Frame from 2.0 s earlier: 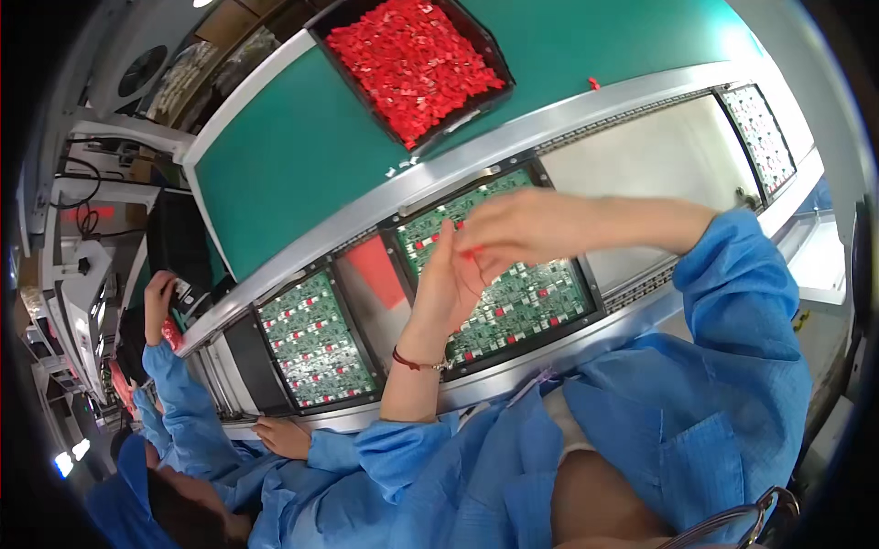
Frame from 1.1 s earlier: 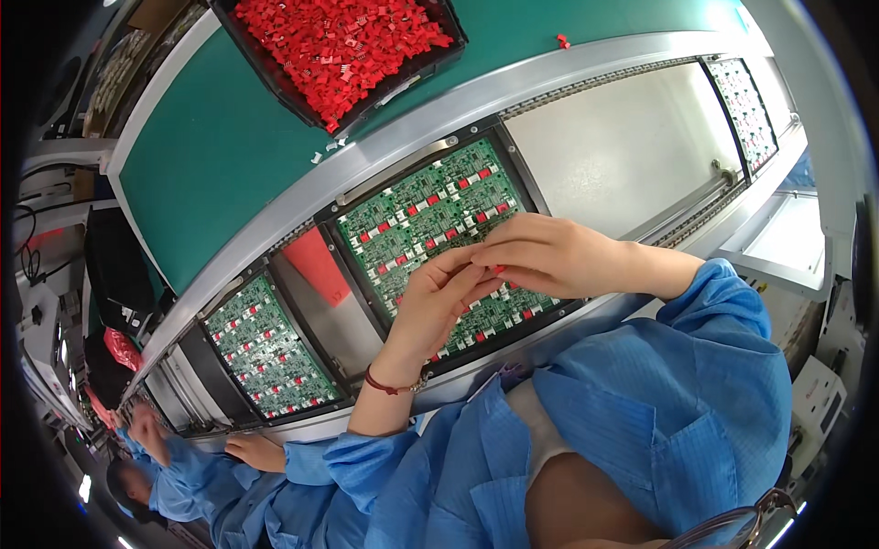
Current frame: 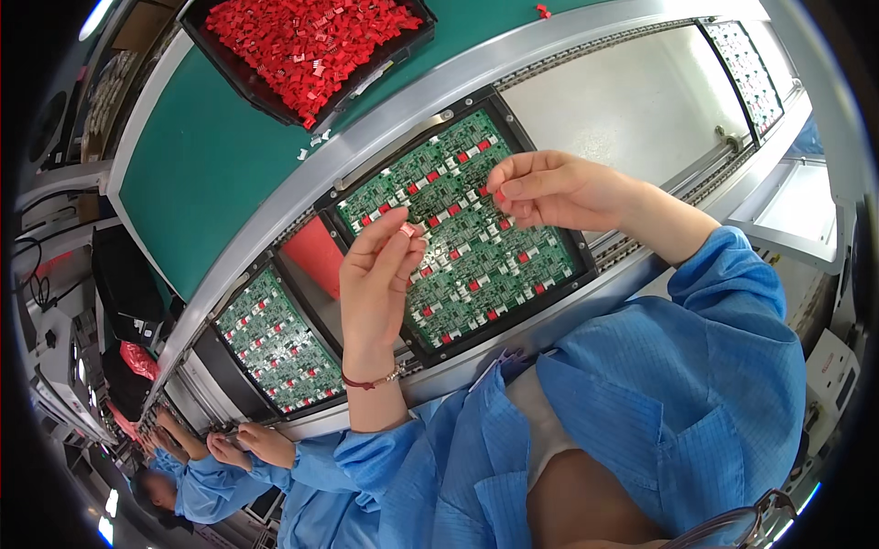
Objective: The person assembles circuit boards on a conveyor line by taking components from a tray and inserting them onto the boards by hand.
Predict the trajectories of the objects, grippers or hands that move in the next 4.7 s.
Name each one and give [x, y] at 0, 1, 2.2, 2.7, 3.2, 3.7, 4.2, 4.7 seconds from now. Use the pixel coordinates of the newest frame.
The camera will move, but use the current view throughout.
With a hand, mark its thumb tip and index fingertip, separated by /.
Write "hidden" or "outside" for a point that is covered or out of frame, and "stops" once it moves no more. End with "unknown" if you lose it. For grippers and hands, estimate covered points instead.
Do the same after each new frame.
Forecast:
handful of red connectors: [409, 233] [468, 252] [378, 249] [371, 273] [365, 296] [358, 299] [356, 299] hidden
left hand: [399, 241]/[404, 216] [481, 247]/[476, 238] [380, 254]/[378, 236] [379, 269]/[392, 267] [391, 280]/[392, 270] [383, 282]/[382, 279] [373, 285]/[380, 260] [384, 298]/[380, 281]
right hand: [506, 185]/[492, 189] [516, 155]/[507, 159] [527, 169]/[513, 169] [548, 221]/[543, 218] [551, 210]/[542, 198] [544, 216]/[536, 204] stops

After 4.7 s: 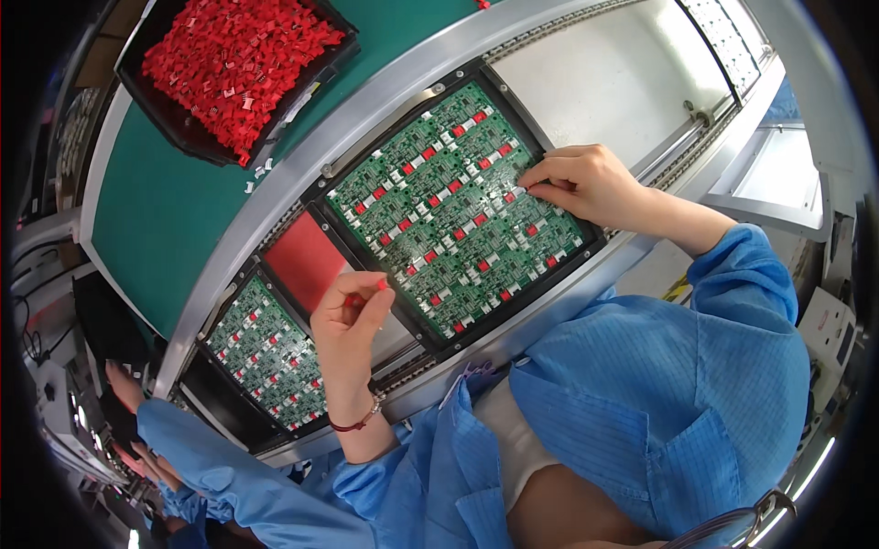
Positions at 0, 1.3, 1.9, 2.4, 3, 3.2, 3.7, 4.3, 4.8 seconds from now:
handful of red connectors: hidden hidden hidden hidden hidden [422, 303] hidden hidden [448, 310]
small bunch of red connectors: hidden hidden [571, 157] [571, 171] [567, 181] [566, 184] [573, 172] [573, 175] hidden
small red connector: [525, 187] [533, 171] [535, 162] [533, 164] stops
small red connector: [382, 285] [466, 271] [471, 265] [436, 283] stops
left hand: [385, 295]/[378, 277] [465, 286]/[457, 278] [467, 280]/[462, 276] [447, 287]/[437, 269] [428, 311]/[434, 298] [427, 311]/[430, 295] [450, 311]/[449, 297] [439, 309]/[438, 291] [445, 317]/[446, 296]
right hand: [536, 193]/[526, 182] [547, 181]/[535, 172] [564, 179]/[541, 161] [563, 150]/[538, 152] [563, 182]/[553, 181] [567, 187]/[553, 183] [570, 178]/[568, 176] stops

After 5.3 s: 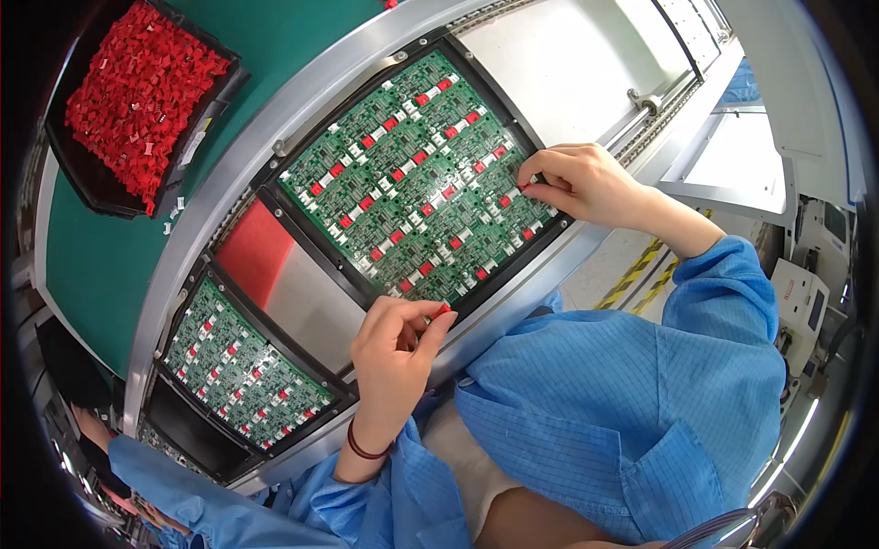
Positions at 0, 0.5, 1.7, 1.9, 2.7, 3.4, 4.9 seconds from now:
small red connector: [444, 310] [453, 299] [455, 292] [455, 291] [454, 290] [447, 285] [443, 267]
left hand: [445, 318]/[436, 309] [455, 308]/[443, 306] [456, 301]/[445, 301] [456, 301]/[445, 300] [455, 299]/[446, 296] [447, 296]/[440, 294] [439, 276]/[431, 273]
right hand: [531, 195]/[524, 181] [538, 194]/[527, 183] [545, 173]/[527, 173] [544, 193]/[537, 187] [554, 197]/[536, 189] [515, 165]/[503, 156] [548, 200]/[543, 191]

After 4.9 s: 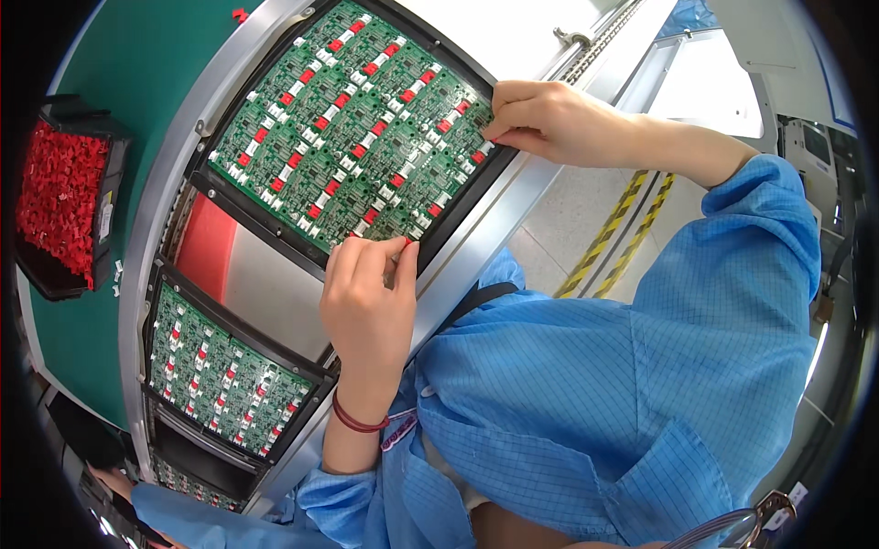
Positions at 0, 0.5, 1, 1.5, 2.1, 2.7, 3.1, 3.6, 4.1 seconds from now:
small bunch of red connectors: hidden hidden [460, 139] [442, 158] [443, 136] [444, 117] hidden hidden hidden
small red connector: [409, 240] [408, 234] [410, 234] [383, 251] stops
left hand: [406, 249]/[397, 248] [410, 246]/[403, 247] [409, 254]/[399, 236] [345, 296]/[355, 281] [317, 287]/[315, 272] [331, 275]/[329, 249] [322, 300]/[316, 282] [315, 315]/[308, 297] [321, 325]/[309, 313]
right hand: [501, 146]/[494, 138] [498, 117]/[465, 120] [458, 135]/[442, 145] [457, 155]/[426, 151] [452, 81]/[435, 82] [447, 131]/[423, 122] [427, 151]/[419, 139] [420, 149]/[415, 136] [423, 149]/[411, 139]

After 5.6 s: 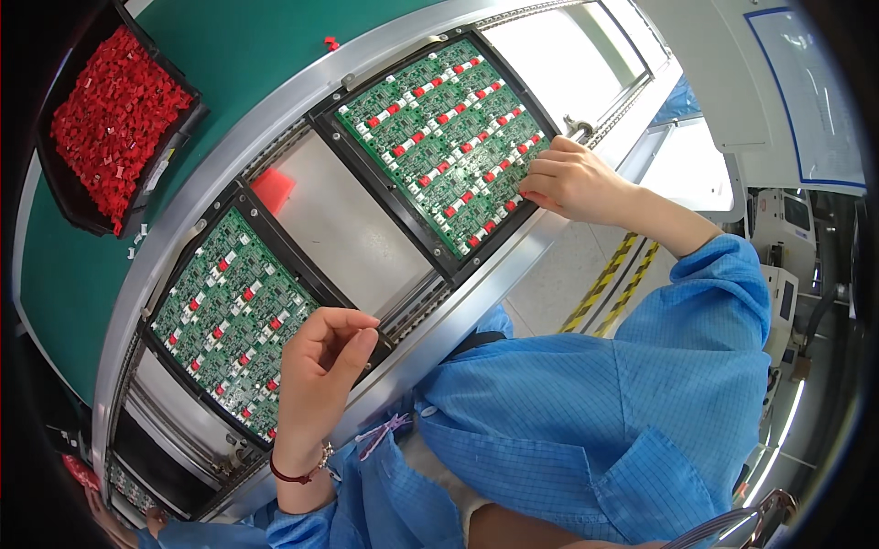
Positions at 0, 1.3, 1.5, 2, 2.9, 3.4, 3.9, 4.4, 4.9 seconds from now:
black carrier with green circuit boards: [244, 324] [264, 339] [267, 336] [263, 346] [253, 372] stops
handful of red connectors: hidden hidden hidden hidden hidden [192, 336] [158, 350] [145, 359] [141, 368]
left hand: [372, 333]/[370, 323] [185, 356]/[178, 371] [186, 357]/[181, 374] [173, 369]/[172, 390] [161, 321]/[172, 343] [147, 319]/[173, 288] [134, 340]/[143, 320] [121, 349]/[133, 329] [119, 358]/[121, 335]
right hand: [529, 202]/[526, 190] [147, 143]/[119, 125] [131, 140]/[113, 124] [125, 86]/[105, 75] [117, 65]/[105, 58] [203, 336]/[177, 346] [143, 254]/[126, 262] [157, 244]/[151, 242] [158, 242]/[149, 237]

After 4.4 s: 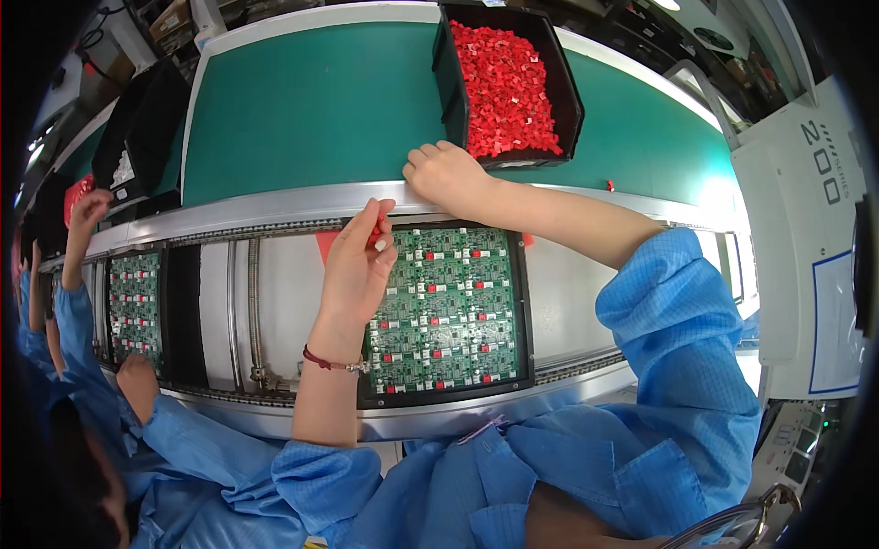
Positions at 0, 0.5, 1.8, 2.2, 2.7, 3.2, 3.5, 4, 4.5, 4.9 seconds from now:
handful of red connectors: [376, 231] [360, 231] hidden hidden hidden [348, 249] [363, 258] [378, 264] [398, 292] [387, 289]
small red connector: hidden hidden [481, 216] [479, 218] [488, 243] [496, 254] [496, 255] [495, 255] hidden hidden
left hand: [368, 206]/[389, 208] [354, 208]/[369, 199] [394, 264]/[391, 260] [398, 262]/[392, 258] [397, 263]/[393, 260] [374, 243]/[378, 228] [370, 244]/[382, 230] [379, 246]/[397, 238] [406, 260]/[425, 272] [395, 252]/[412, 262]
right hand: [425, 181]/[422, 176] [426, 181]/[423, 172] [485, 218]/[474, 212] [484, 226]/[474, 220] [491, 249]/[482, 243] [500, 262]/[496, 251] [500, 264]/[497, 253] [501, 268]/[494, 251] [419, 286]/[413, 266] [418, 277]/[415, 264]

